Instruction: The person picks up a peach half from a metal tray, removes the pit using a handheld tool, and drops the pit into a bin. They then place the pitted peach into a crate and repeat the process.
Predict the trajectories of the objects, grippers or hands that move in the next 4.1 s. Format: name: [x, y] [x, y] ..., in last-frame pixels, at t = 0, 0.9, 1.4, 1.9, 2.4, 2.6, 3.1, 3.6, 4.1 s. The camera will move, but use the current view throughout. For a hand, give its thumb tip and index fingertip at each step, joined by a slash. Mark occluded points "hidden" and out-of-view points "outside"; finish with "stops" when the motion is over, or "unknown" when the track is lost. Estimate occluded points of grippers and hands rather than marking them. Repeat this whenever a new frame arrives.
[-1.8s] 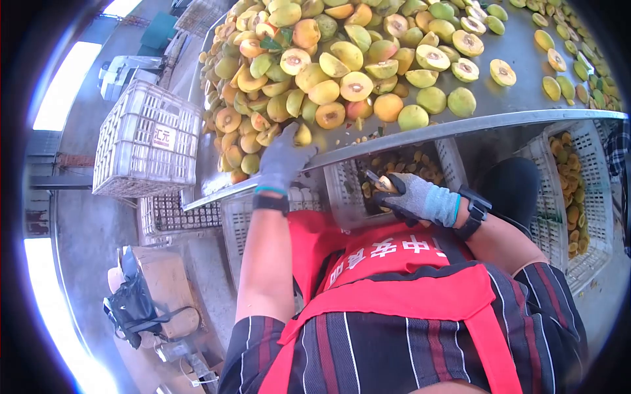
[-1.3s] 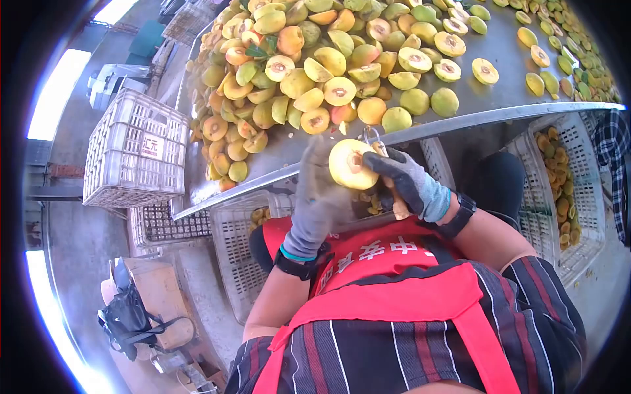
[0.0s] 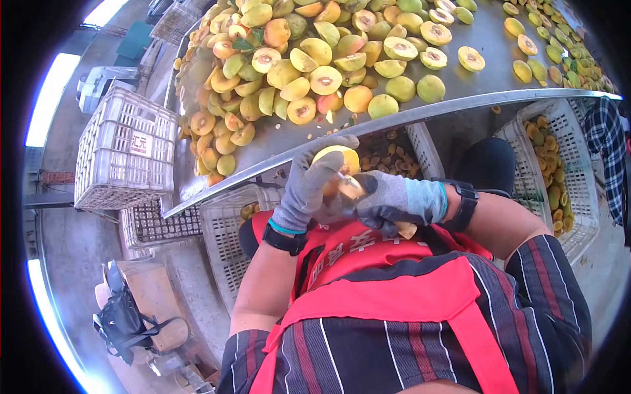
wooden-handled loop pitting tool: [359, 193] [344, 192] [371, 179] [369, 173] [372, 178] [372, 180] [350, 170] [348, 186] [357, 185]
yellow peach half: [336, 160] [320, 150] [218, 212] hidden hidden hidden hidden hidden hidden
orange-yellow peach half: [302, 110] [302, 110] [302, 110] [303, 110] [306, 154] [315, 164] [321, 170] [339, 167] [338, 159]
left hand: [336, 155]/[351, 146] [293, 138]/[318, 124] [201, 195]/[204, 185] [308, 112]/[285, 109] [306, 152]/[306, 139] [297, 156]/[315, 145] [307, 155]/[315, 143] [319, 147]/[330, 145] [354, 150]/[349, 142]
right hand: [346, 217]/[356, 219] [330, 211]/[331, 205] [368, 193]/[376, 182] [360, 180]/[369, 180] [355, 167]/[355, 187] [347, 166]/[352, 183] [344, 183]/[353, 171] [337, 199]/[339, 184] [343, 201]/[337, 194]

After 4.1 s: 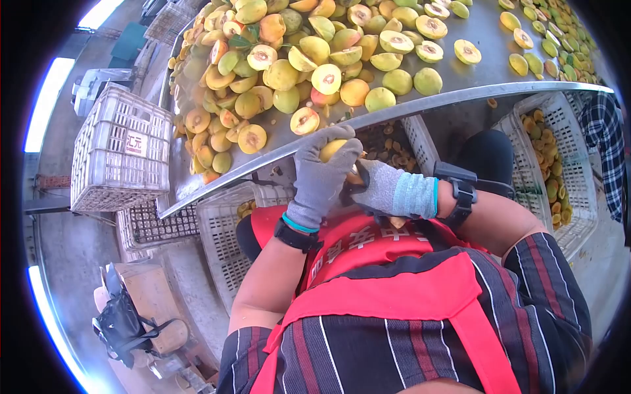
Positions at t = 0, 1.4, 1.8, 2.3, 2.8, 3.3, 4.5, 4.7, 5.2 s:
wooden-handled loop pitting tool: [356, 178] [355, 163] [344, 175] [354, 184] [363, 177] [363, 185] [340, 172] [339, 181] [352, 189]
orange-yellow peach half: [336, 152] [314, 161] [325, 153] [339, 160] [281, 156] hidden hidden hidden hidden
yellow peach half: [252, 139] [252, 139] [252, 139] [252, 139] [252, 139] [252, 135] [311, 154] [327, 161] [327, 152]
left hand: [352, 142]/[346, 134] [288, 141]/[317, 134] [320, 139]/[330, 132] [338, 148]/[353, 143] [254, 143]/[275, 128] [257, 138]/[238, 131] [301, 155]/[310, 132] [312, 143]/[331, 139] [307, 139]/[328, 125]
right hand: [342, 194]/[336, 188] [348, 181]/[355, 173] [337, 190]/[336, 178] [343, 202]/[351, 208] [349, 184]/[350, 192] [348, 164]/[352, 196] [320, 186]/[331, 189] [328, 195]/[336, 194] [332, 187]/[346, 203]

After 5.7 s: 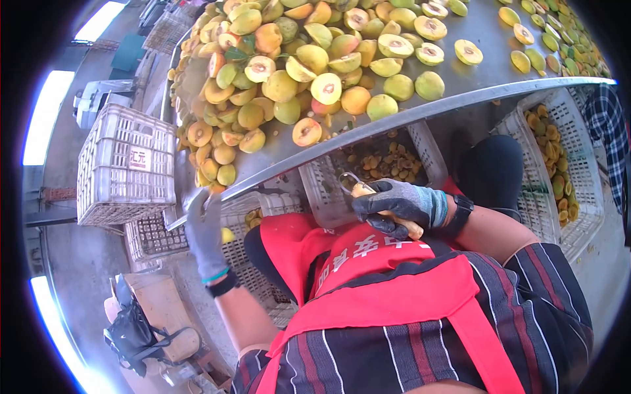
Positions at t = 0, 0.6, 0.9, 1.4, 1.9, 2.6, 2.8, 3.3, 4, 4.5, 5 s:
wooden-handled loop pitting tool: [375, 201] [361, 155] [350, 162] [345, 182] [348, 184] [370, 188] [363, 182] [370, 186] [382, 147] [370, 156] [358, 172]
red-blushed peach half: [307, 132] [306, 141] [324, 161] [334, 167] [339, 164] [339, 154] [348, 158] [286, 192] hidden hidden hidden
pale yellow peach half: [326, 89] [326, 89] [326, 89] [326, 89] [326, 89] [326, 89] [326, 89] [326, 89] [323, 95] [337, 160] [332, 161]
left hand: [221, 194]/[214, 188] [306, 130]/[311, 122] [293, 144]/[321, 128] [324, 146]/[337, 145] [328, 144]/[340, 140] [316, 131]/[340, 128] [330, 132]/[349, 134] [269, 186]/[261, 173] [342, 110]/[315, 78] [315, 154]/[338, 133] [310, 155]/[320, 135]
right hand: [360, 206]/[369, 219] [349, 169]/[349, 169] [342, 181]/[344, 159] [341, 195]/[347, 176] [339, 207]/[343, 204] [350, 185]/[365, 199] [350, 195]/[356, 204] [375, 202]/[376, 191] [369, 160]/[369, 155] [347, 165]/[354, 158] [349, 187]/[354, 167]

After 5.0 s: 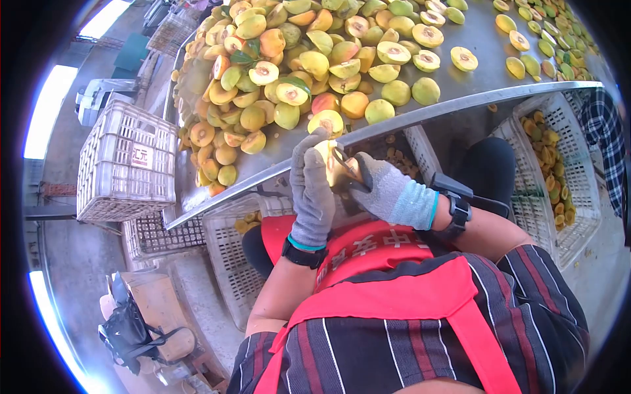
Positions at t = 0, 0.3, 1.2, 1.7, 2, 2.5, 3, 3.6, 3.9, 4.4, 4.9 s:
wooden-handled loop pitting tool: [355, 171] [341, 195] [353, 182] [356, 181] [357, 195] [361, 192] [385, 198] [366, 169] [355, 169] [351, 174] [343, 186]
pale yellow peach half: [330, 161] [336, 158] [340, 168] [332, 160] [340, 170] [342, 161] [235, 228] hidden hidden hidden hidden
large yellow peach half: [325, 123] [325, 123] [325, 123] [325, 123] [325, 123] [325, 123] [325, 123] [317, 130] [315, 162] [321, 172] [330, 167]
left hand: [309, 154]/[320, 136] [297, 141]/[337, 129] [326, 148]/[337, 141] [344, 146]/[341, 141] [356, 172]/[362, 169] [324, 149]/[343, 131] [237, 184]/[225, 175] [311, 129]/[316, 118] [289, 150]/[312, 138] [300, 157]/[315, 142] [312, 154]/[317, 140]
right hand: [346, 186]/[351, 167] [331, 214]/[329, 203] [347, 192]/[349, 171] [340, 207]/[339, 193] [355, 218]/[364, 218] [348, 198]/[357, 210] [365, 197]/[368, 208] [347, 166]/[350, 175] [341, 181]/[346, 180] [336, 188]/[343, 180] [338, 202]/[332, 176]

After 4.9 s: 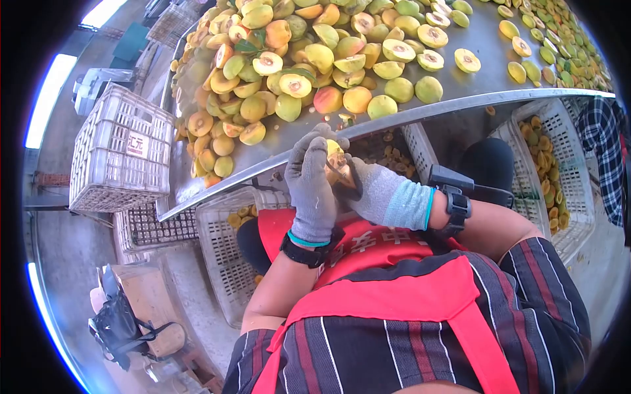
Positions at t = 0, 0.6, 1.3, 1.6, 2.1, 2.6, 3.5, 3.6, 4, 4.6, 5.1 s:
wooden-handled loop pitting tool: [346, 178] [363, 184] [385, 190] [388, 184] [358, 153] [347, 171] [385, 181] [393, 181] [384, 186] [341, 153] [339, 172]
large yellow peach half: [334, 158] [341, 147] hidden hidden hidden hidden hidden hidden hidden hidden hidden
yellow peach half: [295, 85] [295, 85] [295, 85] [312, 80] [332, 148] [336, 152] [272, 167] [237, 205] hidden hidden hidden
left hand: [317, 143]/[323, 130] [319, 129]/[334, 114] [277, 111]/[258, 97] [322, 88]/[300, 77] [303, 128]/[329, 121] [312, 132]/[334, 138] [263, 157]/[263, 148] [242, 191]/[237, 182] [270, 108]/[261, 80] [271, 142]/[302, 118] [295, 151]/[304, 132]
right hand: [340, 194]/[335, 168] [343, 181]/[350, 201] [365, 183]/[374, 204] [366, 177]/[376, 197] [345, 164]/[351, 161] [339, 187]/[345, 173] [374, 166]/[374, 191] [379, 165]/[378, 190] [367, 182]/[369, 195] [324, 170]/[332, 164] [324, 190]/[326, 195]

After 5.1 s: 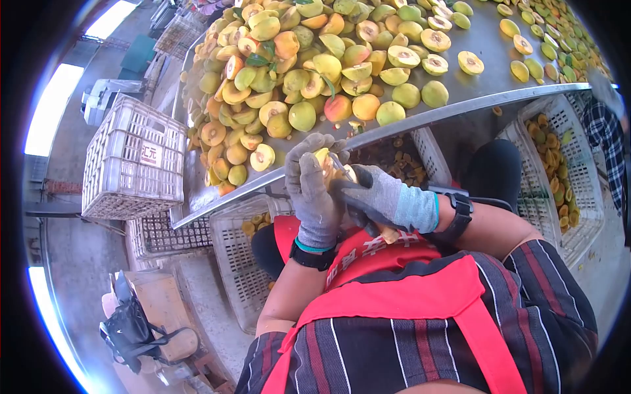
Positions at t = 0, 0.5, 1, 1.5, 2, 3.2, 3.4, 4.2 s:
wooden-handled loop pitting tool: [350, 177] [350, 193] [401, 179] [394, 197] [363, 170] [351, 185] [355, 187] [360, 182]
yellow peach half: [324, 163] [344, 173] [260, 193] hidden hidden hidden hidden hidden
orange-yellow peach half: [262, 157] [262, 157] [262, 157] [271, 150] [328, 156] [339, 163] [334, 165] [352, 164]
left hand: [308, 158]/[316, 140] [328, 153]/[352, 153] [235, 185]/[253, 166] [276, 153]/[257, 147] [311, 154]/[330, 133] [326, 152]/[331, 144] [333, 157]/[332, 145] [347, 148]/[354, 147]
right hand: [336, 195]/[338, 200] [344, 216]/[350, 217] [388, 166]/[398, 192] [379, 199]/[383, 212] [348, 180]/[344, 175] [341, 203]/[339, 186] [344, 211]/[343, 201] [350, 200]/[343, 189]

